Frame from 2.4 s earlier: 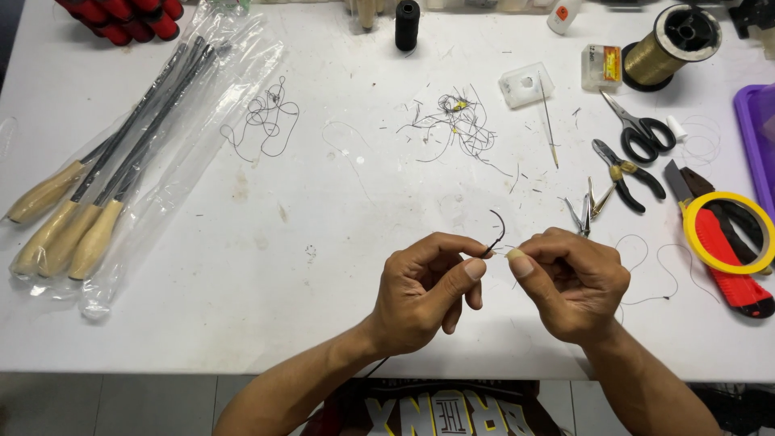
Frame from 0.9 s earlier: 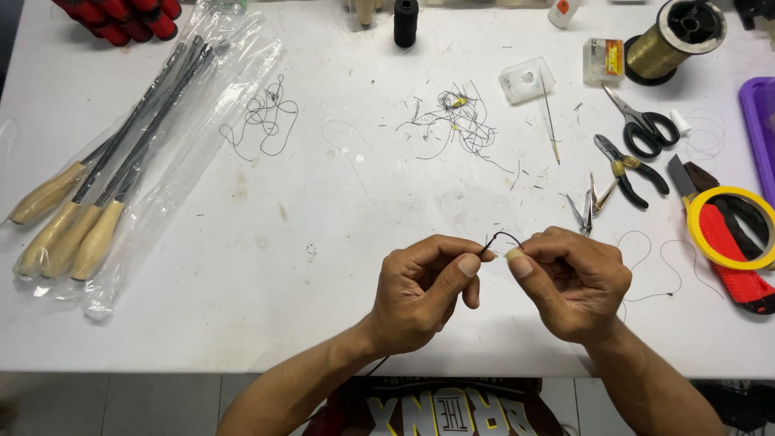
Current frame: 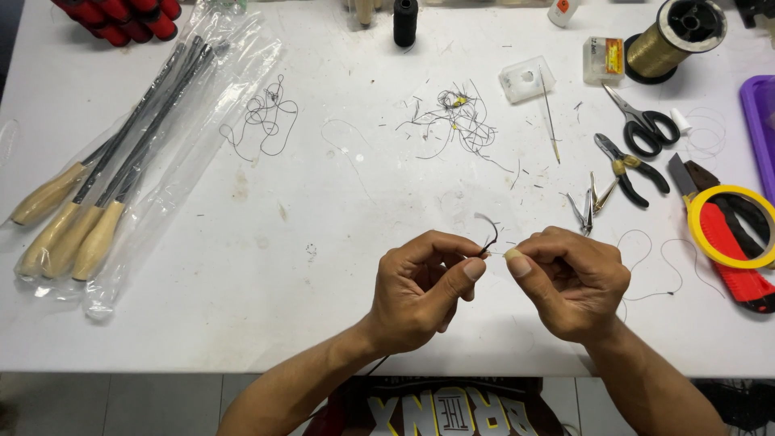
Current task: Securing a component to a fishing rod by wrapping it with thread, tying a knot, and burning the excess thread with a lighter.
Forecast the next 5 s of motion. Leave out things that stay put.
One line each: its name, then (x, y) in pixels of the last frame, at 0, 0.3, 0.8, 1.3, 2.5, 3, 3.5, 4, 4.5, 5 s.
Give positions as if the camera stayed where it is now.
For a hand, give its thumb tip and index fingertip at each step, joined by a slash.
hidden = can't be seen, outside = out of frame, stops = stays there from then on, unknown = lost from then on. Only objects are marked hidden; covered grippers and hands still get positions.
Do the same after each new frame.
thin black fishing rod with cord tip: (483, 251) (481, 252) (465, 261) (463, 259) (476, 262) (474, 263) (474, 260) (473, 258) (477, 260) (479, 266)
gold nail clipper: (599, 197) (599, 197) (599, 197) (599, 197) (530, 273) (524, 272) (518, 271) (600, 190) (579, 208) (560, 224)
thin black wrapping thread: (499, 254) (498, 256) (493, 259) (612, 303) (661, 275) (661, 275) (660, 272) (594, 321) (594, 320) (506, 274)
left hand: (475, 268)/(484, 256) (471, 260)/(487, 258) (482, 266)/(485, 257) (482, 267)/(476, 268) (490, 273)/(488, 274) (488, 271)/(491, 267) (486, 270)/(488, 263) (488, 271)/(483, 272) (491, 276)/(487, 274) (493, 280)/(495, 271)
right hand: (511, 256)/(509, 256) (512, 256)/(507, 259) (500, 261)/(496, 264) (618, 168)/(629, 167) (530, 310)/(571, 272) (520, 308)/(560, 274) (520, 307)/(555, 279) (588, 216)/(641, 194) (533, 219)/(530, 197) (516, 275)/(509, 275)

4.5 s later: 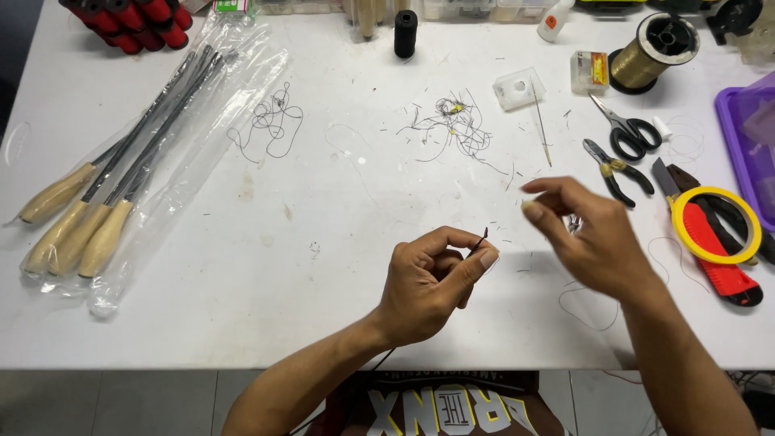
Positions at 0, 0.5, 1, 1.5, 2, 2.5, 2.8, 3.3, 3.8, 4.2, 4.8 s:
thin black fishing rod with cord tip: (476, 246) (478, 251) (473, 243) (473, 241) (477, 244) (480, 248) (485, 249) (485, 250) (494, 265) (494, 265) (482, 252)
gold nail clipper: (569, 199) (553, 215) stops
thin black wrapping thread: (586, 297) (503, 260) (501, 248) (499, 245) (501, 246) (502, 249) (503, 251) (502, 252) (511, 254) (520, 271) (504, 255)
left hand: (489, 259)/(486, 259) (491, 263)/(493, 256) (473, 255)/(479, 249) (464, 245)/(483, 251) (470, 252)/(486, 253) (476, 259)/(487, 251) (480, 253)/(496, 252) (478, 261)/(492, 253) (487, 271)/(506, 273) (494, 281)/(503, 270) (473, 261)/(497, 263)
right hand: (528, 211)/(524, 192) (513, 261)/(506, 263) (530, 253)/(523, 257) (528, 249)/(524, 251) (528, 249)/(523, 250) (525, 252)/(520, 253) (521, 252)/(518, 253) (520, 255)/(518, 255) (529, 247)/(524, 250) (544, 280)/(540, 286) (526, 264)/(528, 264)

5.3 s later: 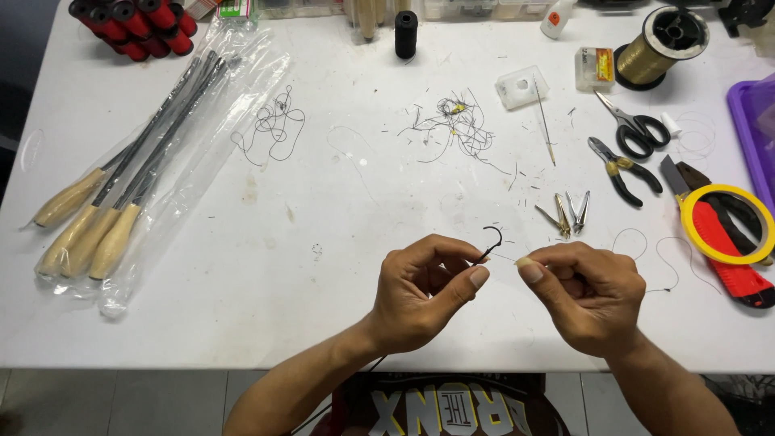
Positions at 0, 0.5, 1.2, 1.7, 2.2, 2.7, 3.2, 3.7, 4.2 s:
left hand: (481, 273)/(481, 264) (476, 268)/(476, 240) (471, 262)/(477, 241) (468, 269)/(477, 245) (470, 265)/(478, 255) (470, 263)/(480, 255) (467, 261)/(479, 253) (463, 259)/(479, 253) (470, 266)/(477, 255)
right hand: (527, 266)/(529, 269) (527, 265)/(529, 268) (530, 278)/(534, 283) (511, 277)/(512, 280) (511, 274)/(513, 267) (516, 269)/(523, 262) (513, 270)/(519, 263) (517, 269)/(525, 259) (520, 270)/(528, 258)

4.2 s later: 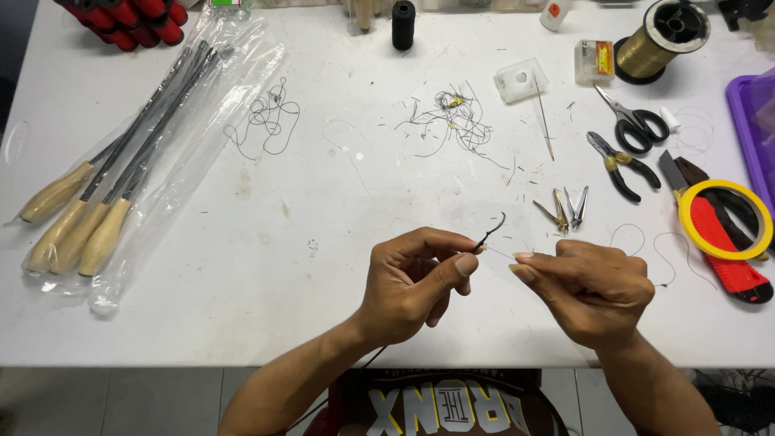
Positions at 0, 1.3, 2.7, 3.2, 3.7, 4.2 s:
thin black wrapping thread: (500, 252) (502, 256) (513, 260) (505, 255) stops
right hand: (519, 266)/(527, 254) (519, 264)/(529, 254) (538, 285)/(559, 272) (522, 271)/(538, 259) stops

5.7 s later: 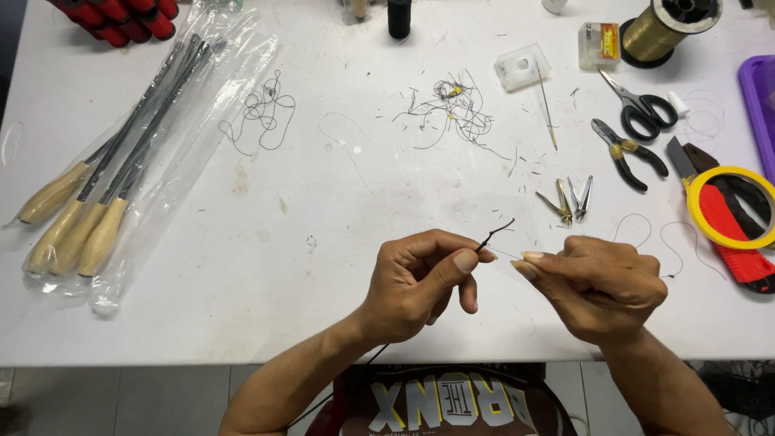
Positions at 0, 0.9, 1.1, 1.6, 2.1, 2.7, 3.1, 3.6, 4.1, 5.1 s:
thin black fishing rod with cord tip: (478, 248) (471, 260) (468, 258) (461, 251) (457, 246) (455, 241) stops
long thin metal needle: (546, 104) (546, 104) (546, 104) (546, 104) (540, 94) (560, 75) (569, 85) (561, 82) (561, 82) (524, 259)
thin black wrapping thread: (504, 252) (498, 261) (498, 263) (590, 295) (593, 287) (593, 278) (598, 276) (593, 276) (594, 277) (556, 300)
left hand: (469, 255)/(489, 258) (480, 271)/(480, 262) (482, 269)/(479, 260) (475, 262)/(478, 256) (472, 253)/(476, 250) (470, 252)/(471, 249) stops
right hand: (520, 267)/(533, 257) (509, 269)/(522, 257) (504, 272)/(515, 260) (553, 196)/(541, 172) (546, 105)/(551, 108) (562, 79)/(566, 89) (564, 78)/(565, 85) (564, 80)/(568, 83) (563, 82)/(567, 86) (558, 260)/(576, 252)

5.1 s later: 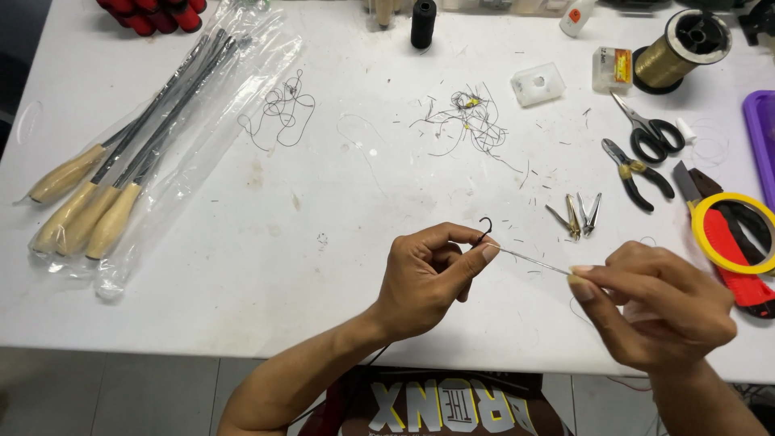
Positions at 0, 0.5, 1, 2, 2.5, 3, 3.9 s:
long thin metal needle: (547, 265) (533, 263) (534, 263) (591, 101) (579, 102) (603, 102) (533, 262)
thin black wrapping thread: (574, 309) hidden hidden (606, 292) (606, 290) (603, 291) (565, 308)
right hand: (575, 271)/(594, 263) (560, 267)/(574, 266) (560, 268)/(574, 267) (594, 99)/(598, 101) (581, 101)/(585, 103) (607, 103)/(610, 104) (563, 264)/(578, 268)

